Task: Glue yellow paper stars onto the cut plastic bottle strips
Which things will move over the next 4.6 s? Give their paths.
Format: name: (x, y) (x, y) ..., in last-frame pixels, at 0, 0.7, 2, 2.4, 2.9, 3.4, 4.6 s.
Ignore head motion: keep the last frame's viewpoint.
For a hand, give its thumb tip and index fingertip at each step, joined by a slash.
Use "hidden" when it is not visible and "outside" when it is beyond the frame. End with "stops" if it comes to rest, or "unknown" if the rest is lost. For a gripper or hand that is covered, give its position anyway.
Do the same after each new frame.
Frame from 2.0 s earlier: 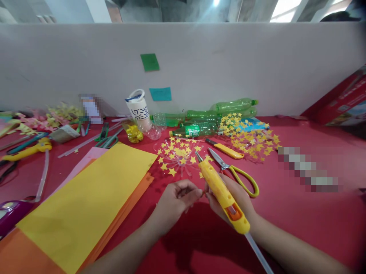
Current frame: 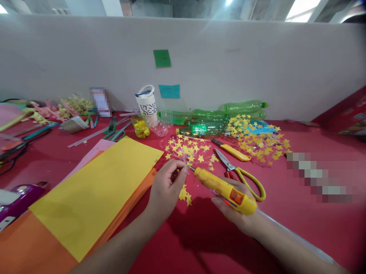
yellow hot glue gun: (225, 191) (225, 191) (224, 180) (208, 178) (207, 178) (205, 175) (208, 193)
left hand: (186, 169)/(189, 172) (186, 168)/(188, 171) (194, 183)/(195, 178) (189, 181)/(190, 171) (190, 182)/(195, 172) (191, 181)/(197, 175) (192, 182)/(196, 177)
right hand: (213, 197)/(214, 202) (212, 196)/(217, 202) (208, 181)/(210, 177) (198, 177)/(199, 176) (197, 176)/(198, 176) (197, 175)/(198, 174) (199, 185)/(195, 181)

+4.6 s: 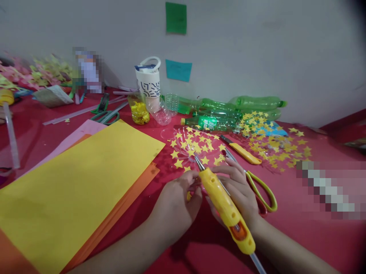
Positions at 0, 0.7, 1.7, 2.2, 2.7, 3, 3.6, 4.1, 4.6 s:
yellow hot glue gun: (225, 208) (263, 194) (281, 196) (276, 200) (274, 199) (273, 197) (270, 195) (269, 198) (254, 211)
cut clear plastic bottle with stars on its strips: (193, 150) (196, 150) (200, 154) stops
left hand: (203, 189)/(206, 182) (197, 186)/(197, 166) (187, 205)/(191, 207) (192, 204)/(193, 204) (208, 210)/(210, 201) (206, 207)/(208, 202) (211, 202)/(210, 205) (215, 203)/(212, 210) (227, 205)/(221, 211)
right hand: (211, 193)/(209, 190) (237, 184)/(241, 181) (252, 190)/(258, 190) (249, 193)/(256, 197) (250, 195)/(253, 199) (250, 195)/(256, 202) (249, 192)/(250, 195) (248, 194)/(250, 196) (231, 207)/(239, 212)

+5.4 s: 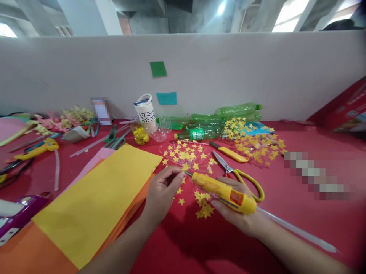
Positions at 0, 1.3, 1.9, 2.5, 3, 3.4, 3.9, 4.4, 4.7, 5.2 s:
yellow hot glue gun: hidden (222, 191) (224, 201) (224, 203) (222, 191) (211, 186) (207, 184) (222, 193) (215, 204) (215, 203)
yellow paper star: (185, 169) (185, 168) (201, 191) (202, 195) hidden hidden hidden (194, 184) stops
left hand: (183, 174)/(183, 177) (182, 176)/(184, 179) (198, 193)/(194, 200) (197, 193)/(194, 201) (188, 189)/(189, 178) (190, 190)/(194, 182) (192, 189)/(195, 185) (191, 188)/(194, 186) (192, 190)/(196, 186) (192, 190)/(197, 185)

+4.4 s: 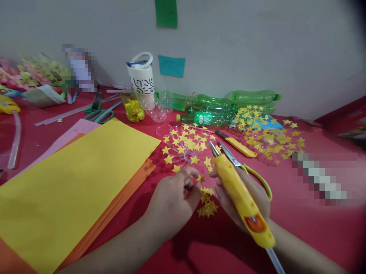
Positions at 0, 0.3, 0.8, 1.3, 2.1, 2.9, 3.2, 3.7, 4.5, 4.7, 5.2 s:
yellow hot glue gun: (240, 198) (230, 211) (229, 208) (250, 204) (256, 160) (246, 161) (245, 161) (269, 164) (274, 170) (277, 172) (254, 184)
cut clear plastic bottle with stars on its strips: (188, 148) (188, 147) (189, 147) (190, 149) (195, 151) (198, 147) stops
yellow paper star: (176, 168) (176, 168) (176, 168) (176, 170) (176, 172) (175, 164) (174, 160) (177, 161) (182, 163) stops
yellow paper star: (201, 179) (200, 177) (199, 176) (195, 178) (194, 179) (189, 170) (185, 166) (187, 167) (191, 169) stops
yellow paper star: hidden hidden hidden hidden (172, 191) (172, 191) (172, 191) hidden hidden hidden (208, 192)
left hand: (198, 184)/(201, 182) (199, 187)/(204, 182) (199, 187)/(204, 182) (189, 182)/(191, 166) (174, 150)/(167, 142) (181, 137)/(183, 142) (178, 133)/(181, 137) (204, 171)/(198, 188) (196, 196)/(198, 191) (196, 195)/(195, 197) (208, 193)/(207, 199)
right hand: (216, 189)/(216, 185) (211, 203)/(209, 187) (211, 204)/(210, 186) (228, 190)/(224, 187) (237, 166)/(238, 160) (234, 168)/(241, 172) (234, 170)/(239, 171) (249, 167)/(250, 159) (253, 175)/(253, 168) (256, 174)/(255, 167) (235, 191)/(245, 189)

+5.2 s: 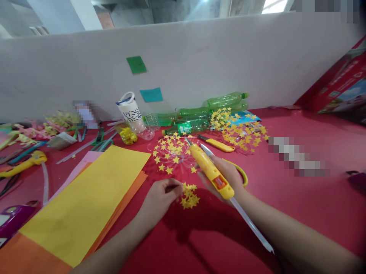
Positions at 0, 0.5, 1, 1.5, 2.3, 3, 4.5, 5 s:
yellow hot glue gun: (211, 171) (203, 172) (209, 179) (205, 182) (202, 184) (201, 183) (206, 174) (197, 176)
yellow paper star: (184, 186) (190, 177) (191, 183) (170, 163) (169, 162) (168, 161) hidden hidden
left hand: (183, 186)/(184, 192) (189, 178)/(192, 180) (191, 183)/(190, 185) (168, 166)/(169, 168) (168, 166)/(170, 167) (166, 167)/(169, 167) (181, 183)/(182, 171) (184, 184)/(185, 173)
right hand: (198, 179)/(206, 177) (194, 183)/(199, 178) (194, 183)/(198, 182) (192, 187)/(196, 193) (191, 187)/(203, 195) (190, 189)/(203, 196) (194, 176)/(194, 174) (188, 180)/(198, 183)

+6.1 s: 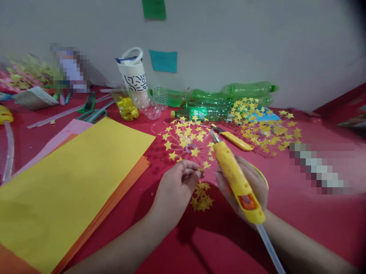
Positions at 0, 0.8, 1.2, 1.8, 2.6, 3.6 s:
yellow hot glue gun: (237, 181) (240, 181) (240, 181) (255, 168) (261, 159) (244, 183)
yellow paper star: (201, 173) (201, 171) (197, 164) (194, 162) stops
yellow paper star: hidden hidden hidden hidden (184, 192) (220, 181)
left hand: (200, 171)/(201, 172) (201, 168)/(200, 171) (202, 168)/(197, 166) (190, 171)/(188, 173) (182, 192)/(180, 192) (220, 179)/(217, 186)
right hand: (217, 175)/(220, 177) (223, 176)/(225, 176) (223, 177)/(226, 176) (233, 168)/(236, 170) (239, 162)/(243, 168) (223, 182)/(230, 191)

